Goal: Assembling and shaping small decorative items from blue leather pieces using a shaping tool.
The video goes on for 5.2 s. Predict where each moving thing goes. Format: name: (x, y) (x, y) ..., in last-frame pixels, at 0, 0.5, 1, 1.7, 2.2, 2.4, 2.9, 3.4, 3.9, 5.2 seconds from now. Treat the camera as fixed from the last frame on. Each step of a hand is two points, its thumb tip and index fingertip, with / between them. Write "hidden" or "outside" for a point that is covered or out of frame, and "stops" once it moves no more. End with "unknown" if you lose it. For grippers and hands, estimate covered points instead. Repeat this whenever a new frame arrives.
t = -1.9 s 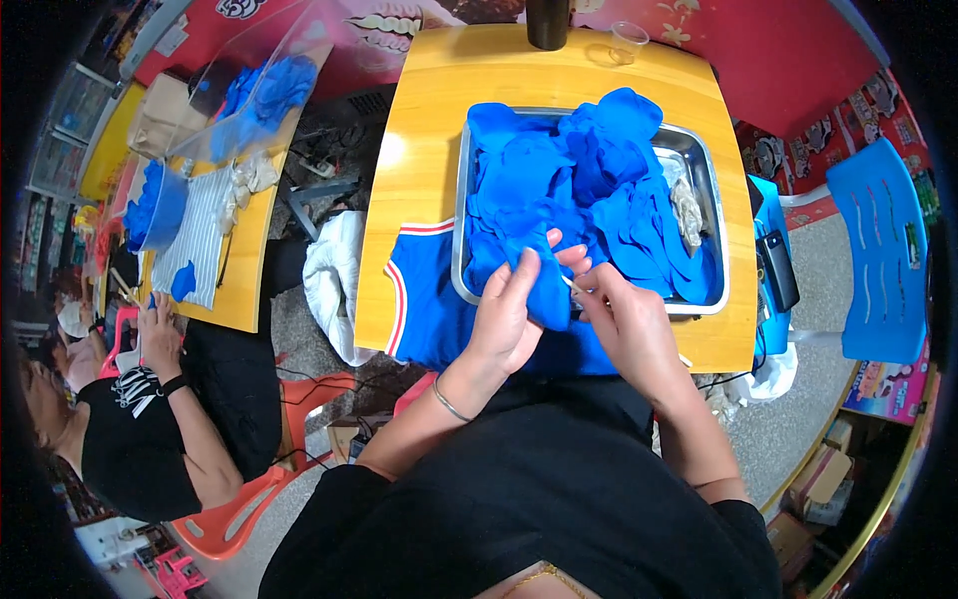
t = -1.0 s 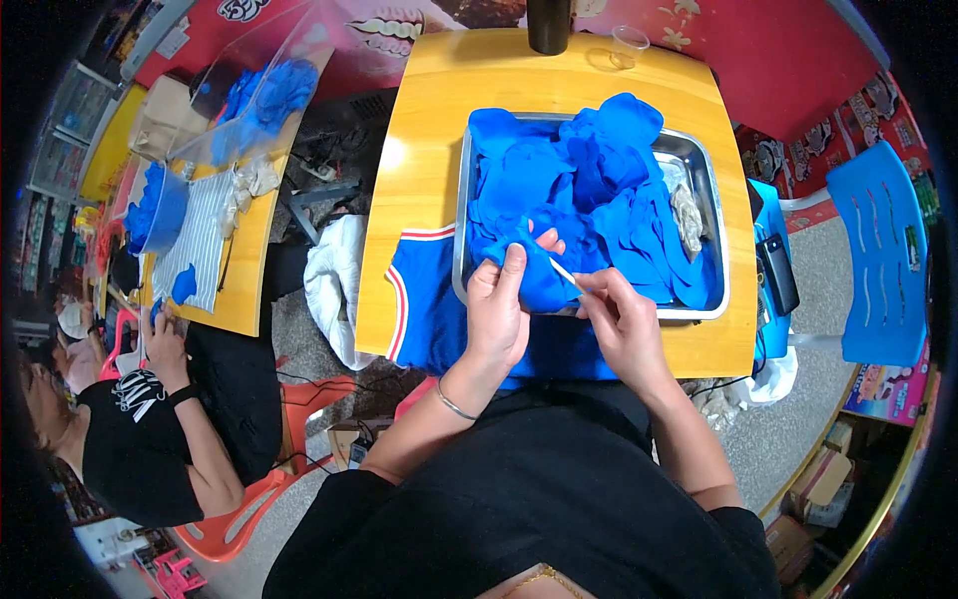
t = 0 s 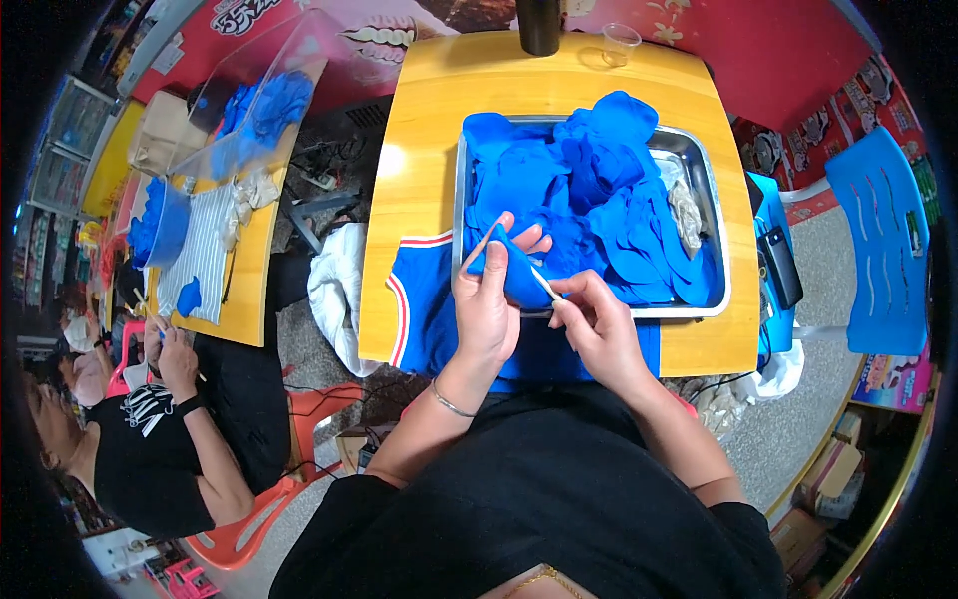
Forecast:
thin white shaping stick: (551, 292) (550, 293) (563, 290) (557, 294) (584, 285) (623, 234) (577, 245) stops
blue leather piece: (521, 274) (522, 269) (526, 270) (527, 273) (524, 272) (532, 272) (542, 266) (575, 261) (573, 268) (589, 271)
left hand: (498, 236)/(514, 211) (513, 243)/(523, 230) (498, 237)/(528, 225) (488, 243)/(518, 212) (489, 235)/(512, 215) (485, 238)/(513, 213) (492, 246)/(518, 212) (533, 262)/(555, 240) (500, 256)/(569, 232) (553, 274)/(557, 264)
right hand: (565, 297)/(560, 285) (559, 300)/(555, 288) (576, 302)/(574, 288) (567, 302)/(563, 286) (603, 293)/(599, 278) (633, 244)/(630, 227) (538, 269)/(556, 252) (565, 259)/(583, 242) (587, 304)/(594, 269) (590, 268)/(607, 254)

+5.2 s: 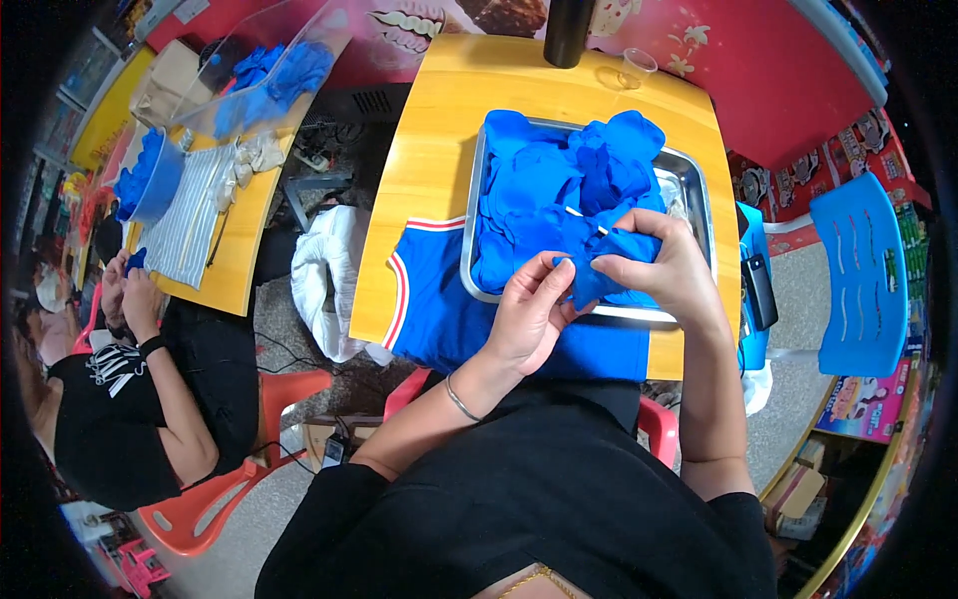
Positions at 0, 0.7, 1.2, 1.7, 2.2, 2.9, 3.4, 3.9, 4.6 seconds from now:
blue leather piece: (602, 264) (623, 280) (605, 266) (603, 267) (604, 269) (615, 290) (590, 292) (564, 326) (553, 332)
left hand: (566, 264)/(571, 255) (506, 240)/(581, 230) (536, 245)/(586, 237) (582, 275)/(584, 255) (579, 270)/(578, 255) (581, 288)/(577, 269) (585, 344)/(579, 270) (544, 337)/(539, 309) (531, 344)/(545, 339)
right hand: (605, 260)/(619, 249) (625, 307)/(626, 277) (605, 253)/(620, 233) (607, 257)/(621, 242) (611, 244)/(619, 238) (638, 290)/(642, 254) (618, 306)/(613, 273) (597, 331)/(600, 308) (579, 346)/(578, 339)

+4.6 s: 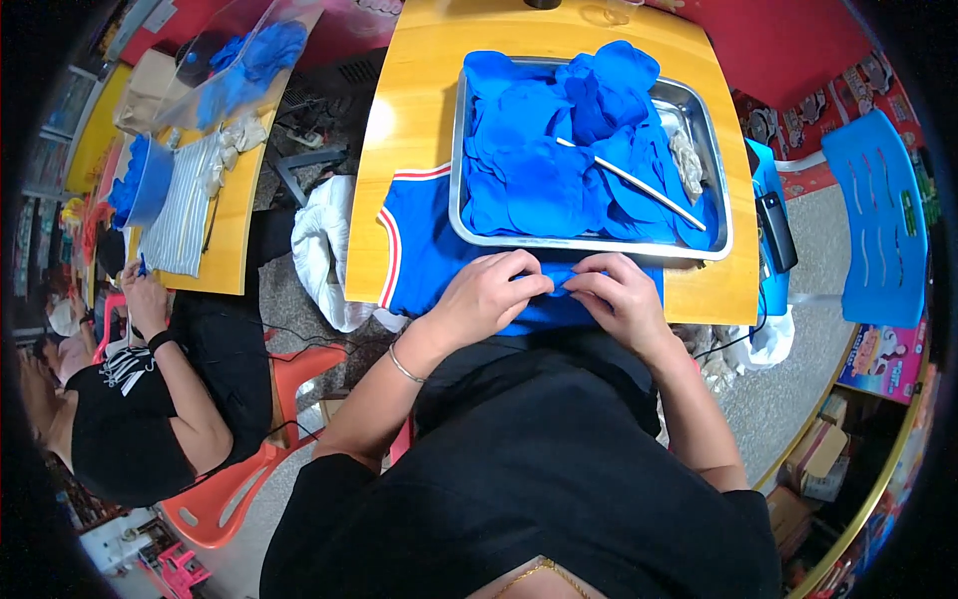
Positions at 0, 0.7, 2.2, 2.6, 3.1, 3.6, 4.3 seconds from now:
blue leather piece: (557, 276) (559, 280) (671, 329) (749, 378) (741, 327) hidden hidden
left hand: (535, 290)/(548, 283) (552, 299)/(545, 285) (585, 283)/(586, 272) (590, 230)/(589, 227) (540, 195)/(539, 196) (558, 186)/(557, 184) (560, 191)/(558, 185)
right hand: (587, 289)/(584, 280) (574, 300)/(585, 288) (694, 346)/(704, 337) (758, 375)/(757, 381) (752, 328)/(747, 335) (755, 340)/(751, 342) (816, 328)/(808, 330)

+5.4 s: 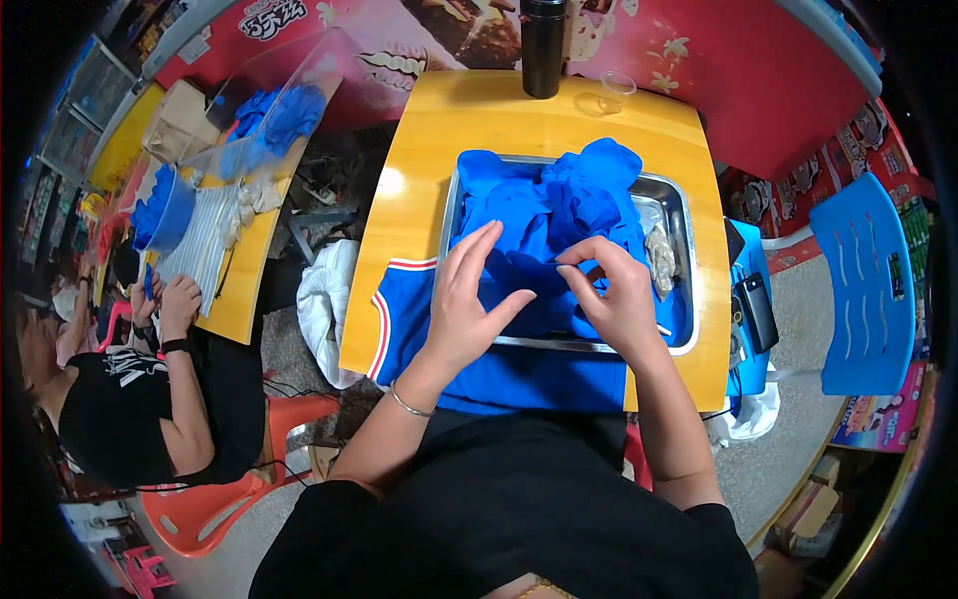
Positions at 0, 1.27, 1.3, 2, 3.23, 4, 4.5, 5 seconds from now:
blue leather piece: (531, 276) (541, 284) (542, 284) (539, 296) (539, 286) (535, 308) (543, 296) (543, 295)
left hand: (530, 288)/(507, 228) (529, 306)/(535, 305) (530, 304)/(536, 306) (531, 315)/(515, 318) (552, 326)/(542, 312) (553, 344)/(540, 317) (543, 315)/(534, 305) (551, 321)/(541, 302)
right hand: (569, 266)/(574, 259) (561, 288)/(566, 289) (561, 290)/(567, 291) (555, 307)/(576, 280) (557, 323)/(559, 317) (546, 336)/(550, 333) (564, 320)/(567, 314) (552, 321)/(559, 312)

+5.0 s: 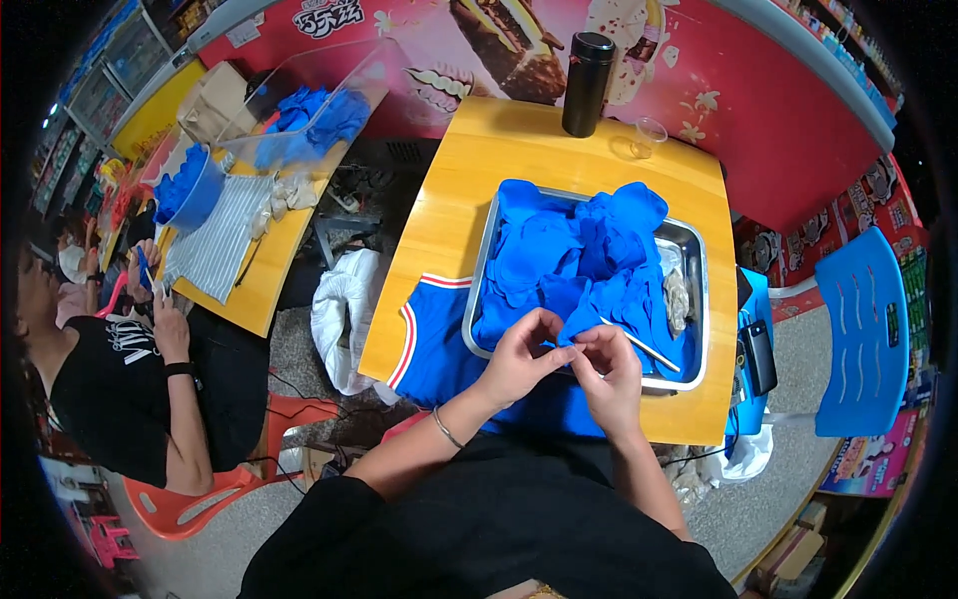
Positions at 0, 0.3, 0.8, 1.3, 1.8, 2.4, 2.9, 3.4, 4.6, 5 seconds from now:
blue leather piece: (570, 322) (570, 320) (563, 324) (577, 304) (566, 308) (563, 303) (559, 304) (567, 308) (568, 320) (566, 316)
left hand: (576, 347)/(567, 329) (573, 335)/(561, 323) (570, 346)/(571, 327) (580, 329)/(580, 320) (573, 334)/(561, 308) (559, 317)/(563, 311) (559, 324)/(556, 306) (563, 326)/(561, 315) (561, 339)/(560, 311) (556, 326)/(558, 314)
right hand: (577, 347)/(584, 339) (583, 343)/(592, 335) (572, 351)/(584, 334) (597, 318)/(606, 301) (586, 322)/(587, 314) (577, 328)/(581, 322) (575, 323)/(578, 319) (584, 326)/(588, 324) (583, 337)/(587, 332) (584, 336)/(586, 330)

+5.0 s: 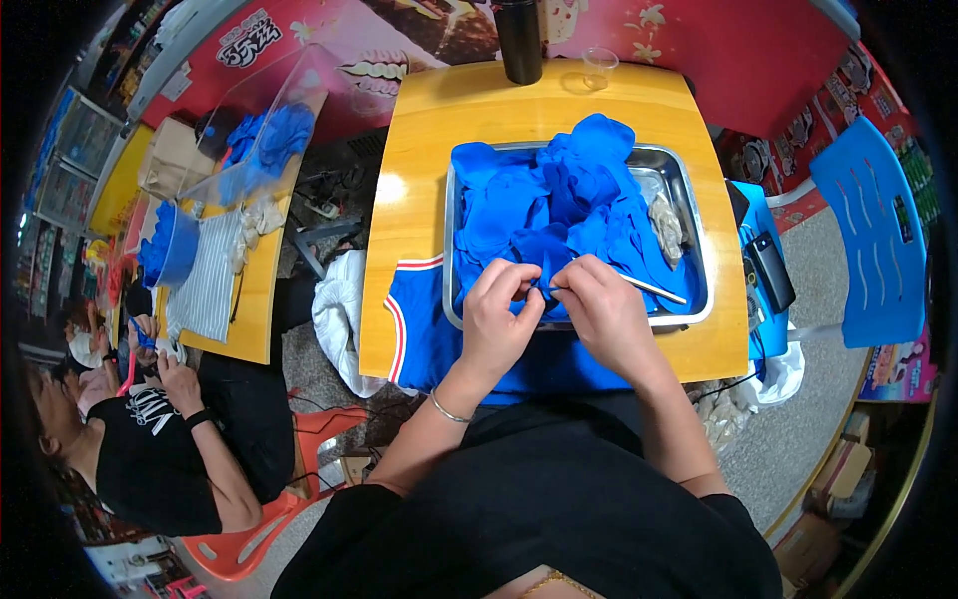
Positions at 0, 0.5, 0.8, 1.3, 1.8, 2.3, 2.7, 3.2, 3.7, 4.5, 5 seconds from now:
blue leather piece: (545, 273) (545, 278) (545, 278) (563, 317) (562, 293) (549, 287) (546, 280) (544, 269) (545, 280) (559, 288) (553, 303)
left hand: (538, 285)/(536, 273) (544, 301)/(539, 298) (549, 300)/(539, 309) (563, 330)/(564, 323) (549, 292)/(558, 286) (523, 283)/(543, 293) (512, 285)/(546, 293) (503, 284)/(523, 272) (538, 292)/(546, 289) (562, 320)/(546, 311) (556, 329)/(550, 308)
right hand: (568, 289)/(568, 283) (565, 279)/(567, 273) (563, 286)/(566, 281) (571, 300)/(571, 298) (582, 301)/(583, 275) (588, 295)/(585, 285) (580, 295)/(583, 291) (568, 300)/(575, 290) (559, 288)/(559, 267) (564, 264)/(569, 264) (557, 257)/(569, 267)

